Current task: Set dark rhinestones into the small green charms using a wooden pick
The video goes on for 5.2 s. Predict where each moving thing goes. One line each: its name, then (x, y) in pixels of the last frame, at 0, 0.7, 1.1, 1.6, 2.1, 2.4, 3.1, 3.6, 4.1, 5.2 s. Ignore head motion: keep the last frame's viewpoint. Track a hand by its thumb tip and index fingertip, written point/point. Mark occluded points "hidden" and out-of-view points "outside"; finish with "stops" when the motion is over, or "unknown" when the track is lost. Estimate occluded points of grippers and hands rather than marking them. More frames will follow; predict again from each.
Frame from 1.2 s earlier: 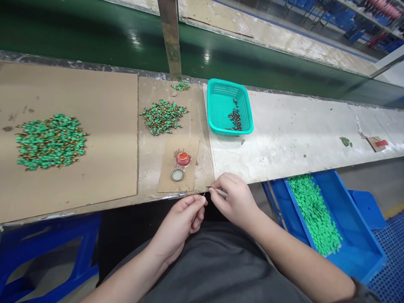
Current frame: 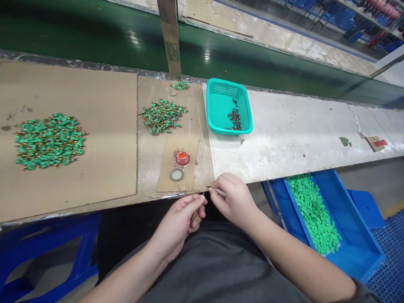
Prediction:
thin wooden pick brush: (196, 212) (195, 212) (194, 212) (193, 214) (192, 213) (192, 212) (194, 211) (194, 210) (194, 210) (201, 203)
small knife with pale handle: (220, 192) (221, 194) (220, 191) (223, 194) (223, 191) (221, 191) (218, 191) (216, 194) (215, 192) (230, 172)
left hand: (211, 195)/(203, 213) (209, 196)/(204, 209) (208, 195)/(204, 206) (207, 197)/(207, 210) (205, 194)/(205, 209) (205, 193)/(205, 208) (207, 193)/(203, 208) (205, 192)/(203, 208) (204, 192)/(203, 208) (207, 202)/(202, 214)
right hand: (213, 188)/(215, 198) (212, 188)/(215, 197) (213, 186)/(215, 194) (215, 189)/(217, 198) (214, 186)/(214, 196) (213, 186)/(213, 196) (211, 186)/(212, 198) (207, 188)/(210, 197) (208, 187)/(211, 197) (231, 170)/(228, 171)

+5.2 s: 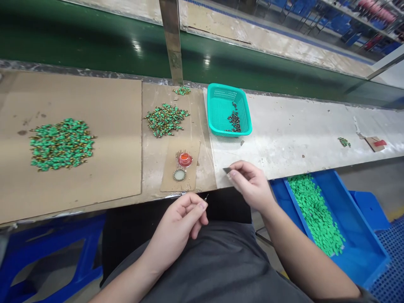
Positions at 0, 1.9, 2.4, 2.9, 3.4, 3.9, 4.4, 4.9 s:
thin wooden pick brush: (203, 202) (183, 208) (192, 195) (253, 165) (241, 157) (238, 151) stops
small knife with pale handle: (231, 173) hidden hidden (266, 133) stops
left hand: (209, 201)/(204, 213) (196, 219)/(182, 200) (200, 219)/(200, 191) (150, 199)/(147, 220) (99, 148)/(91, 150) unknown

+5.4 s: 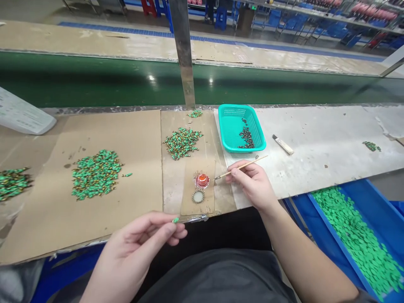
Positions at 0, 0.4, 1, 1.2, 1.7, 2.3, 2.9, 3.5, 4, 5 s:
thin wooden pick brush: (241, 167) (233, 165) (234, 167) (234, 168) (237, 182) (236, 190) (246, 194) (244, 167) (233, 166) (236, 168)
small green charm: (176, 220) (181, 207) (179, 206) (182, 205) (188, 208) (188, 213) (190, 215) (186, 208) (180, 207) (184, 209)
left hand: (179, 225)/(172, 226) (182, 208)/(177, 210) (178, 204)/(177, 208) (181, 204)/(181, 207) (189, 201)/(189, 212) (191, 205)/(189, 219) (194, 207)/(192, 219) (188, 205)/(189, 211) (188, 203)/(181, 215) (186, 206)/(185, 214)
right hand: (231, 169)/(230, 171) (223, 164)/(228, 171) (224, 167)/(228, 171) (223, 169)/(227, 171) (227, 187)/(230, 186) (218, 199)/(222, 197) (216, 210)/(215, 204) (225, 171)/(231, 175) (219, 167)/(225, 172) (218, 173)/(225, 175)

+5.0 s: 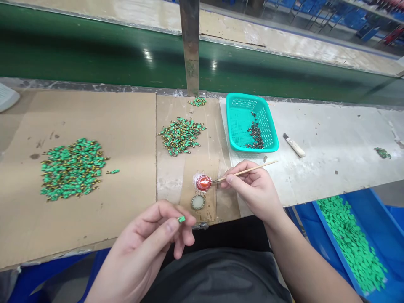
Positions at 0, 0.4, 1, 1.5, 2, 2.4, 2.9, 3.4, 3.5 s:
thin wooden pick brush: (244, 172) (257, 201) (257, 210) (260, 213) (259, 210) (260, 212) stops
small green charm: (181, 220) (187, 225) (187, 229) (188, 230) (188, 232) (187, 233) stops
left hand: (185, 218)/(182, 225) (187, 215)/(188, 230) (188, 219)/(188, 236) (188, 221)/(188, 236) (189, 222)/(189, 235) (189, 223)/(188, 234) (186, 229)/(187, 241) stops
right hand: (223, 176)/(230, 178) (230, 211)/(239, 210) (220, 224)/(225, 224) (219, 228)/(225, 229) (221, 225)/(228, 228) (221, 228)/(229, 232) (220, 231)/(228, 232) (217, 232)/(228, 232) (218, 235)/(230, 233)

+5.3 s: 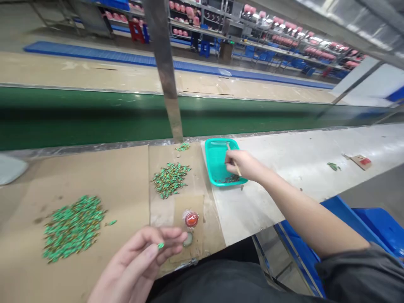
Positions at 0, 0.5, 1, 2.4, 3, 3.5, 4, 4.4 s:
thin wooden pick brush: (234, 160) (235, 227) (236, 242) (237, 245) (234, 253) (236, 244) (237, 251) (238, 251)
small green charm: (161, 246) (186, 244) (197, 250) (197, 255) (197, 254) (197, 252) (197, 257) (198, 256)
left hand: (164, 236)/(162, 247) (188, 239)/(190, 252) (196, 248)/(195, 266) (198, 256)/(194, 275) (197, 249)/(196, 270) (195, 250)/(195, 270) (194, 256)/(199, 270) (192, 255)/(198, 270)
right hand: (223, 166)/(225, 167) (201, 235)/(199, 243) (206, 247)/(202, 261) (200, 257)/(203, 263) (207, 256)/(198, 266) (202, 252)/(205, 262) (200, 258)/(203, 270) (201, 257)/(205, 269)

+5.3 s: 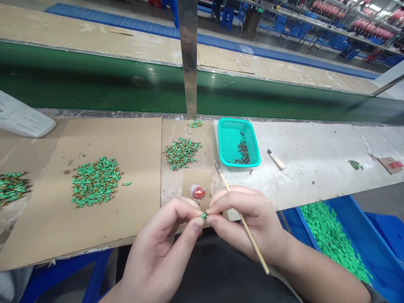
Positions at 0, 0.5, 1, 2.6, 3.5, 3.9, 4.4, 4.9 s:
thin wooden pick brush: (241, 217) (242, 211) (252, 200) (244, 180) (241, 178) (229, 176) stops
small green charm: (204, 216) (206, 210) hidden (199, 170) stops
small green charm: (128, 184) (128, 184) (128, 184) hidden hidden (177, 217) (185, 209) (184, 207)
left hand: (199, 215)/(203, 228) (202, 208)/(205, 221) (191, 158)/(188, 153) (139, 184)/(136, 179) unknown
right hand: (206, 219)/(209, 227) (208, 211)/(211, 219) (236, 187)/(227, 200) (233, 182)/(233, 184) (231, 180)/(229, 182) (216, 179)/(217, 181) (214, 183)/(218, 182) (217, 180)/(220, 182)

